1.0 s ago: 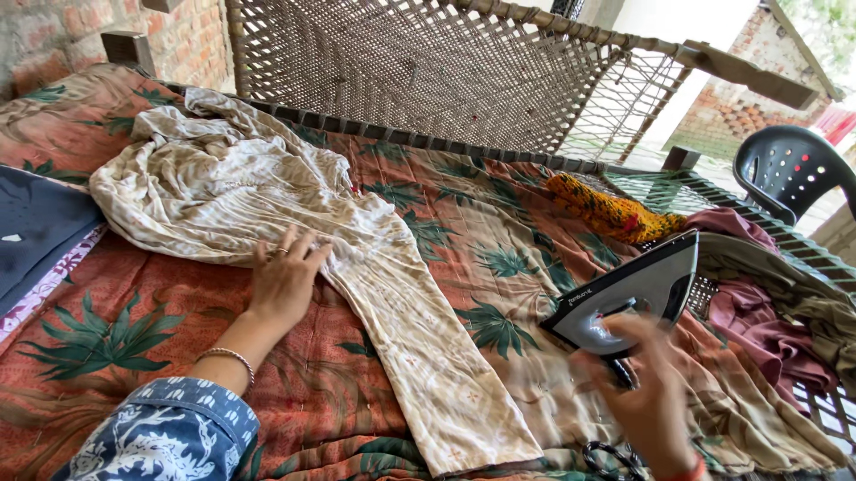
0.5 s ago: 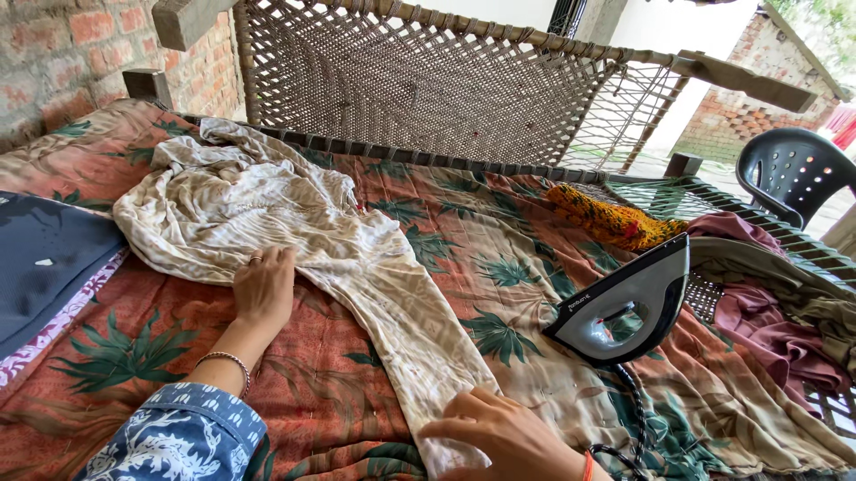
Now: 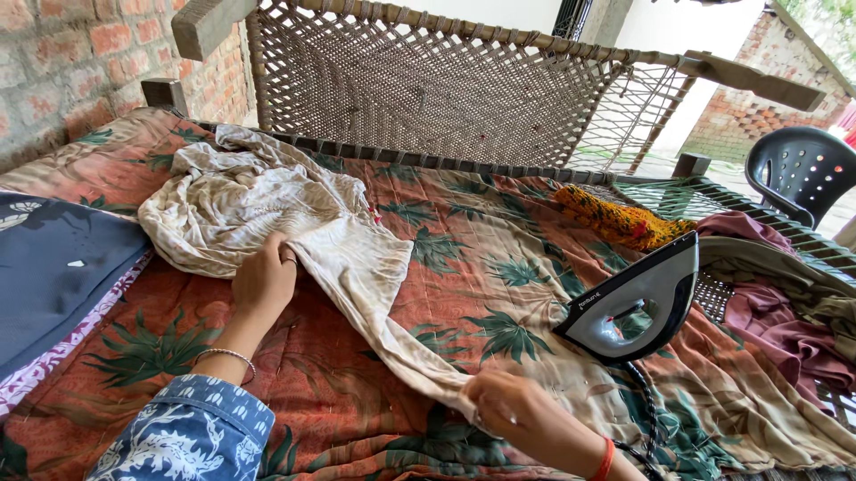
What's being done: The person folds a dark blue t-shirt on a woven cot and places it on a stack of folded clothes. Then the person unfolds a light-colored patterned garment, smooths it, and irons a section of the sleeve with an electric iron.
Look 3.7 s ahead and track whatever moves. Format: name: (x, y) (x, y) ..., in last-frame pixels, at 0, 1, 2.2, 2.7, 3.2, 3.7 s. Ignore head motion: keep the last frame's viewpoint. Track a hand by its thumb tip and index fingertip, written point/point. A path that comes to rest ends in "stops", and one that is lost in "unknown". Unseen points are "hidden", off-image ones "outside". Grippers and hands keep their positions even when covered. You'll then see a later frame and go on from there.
cream patterned garment: (305, 230) (313, 263) (310, 274) (289, 262) (289, 262) (281, 260)
black and grey electric iron: (637, 305) (637, 305) (637, 293) (485, 368) (432, 345) (433, 342)
left hand: (285, 247)/(283, 238) (344, 280)/(338, 239) (323, 319)/(304, 313) (333, 353)/(342, 303) (317, 342)/(341, 297) (282, 338)/(289, 330)
right hand: (479, 406)/(469, 398) (535, 336)/(552, 317) (636, 314)/(645, 312) (485, 356)/(506, 332) (422, 337)/(448, 321) (422, 332)/(454, 326)

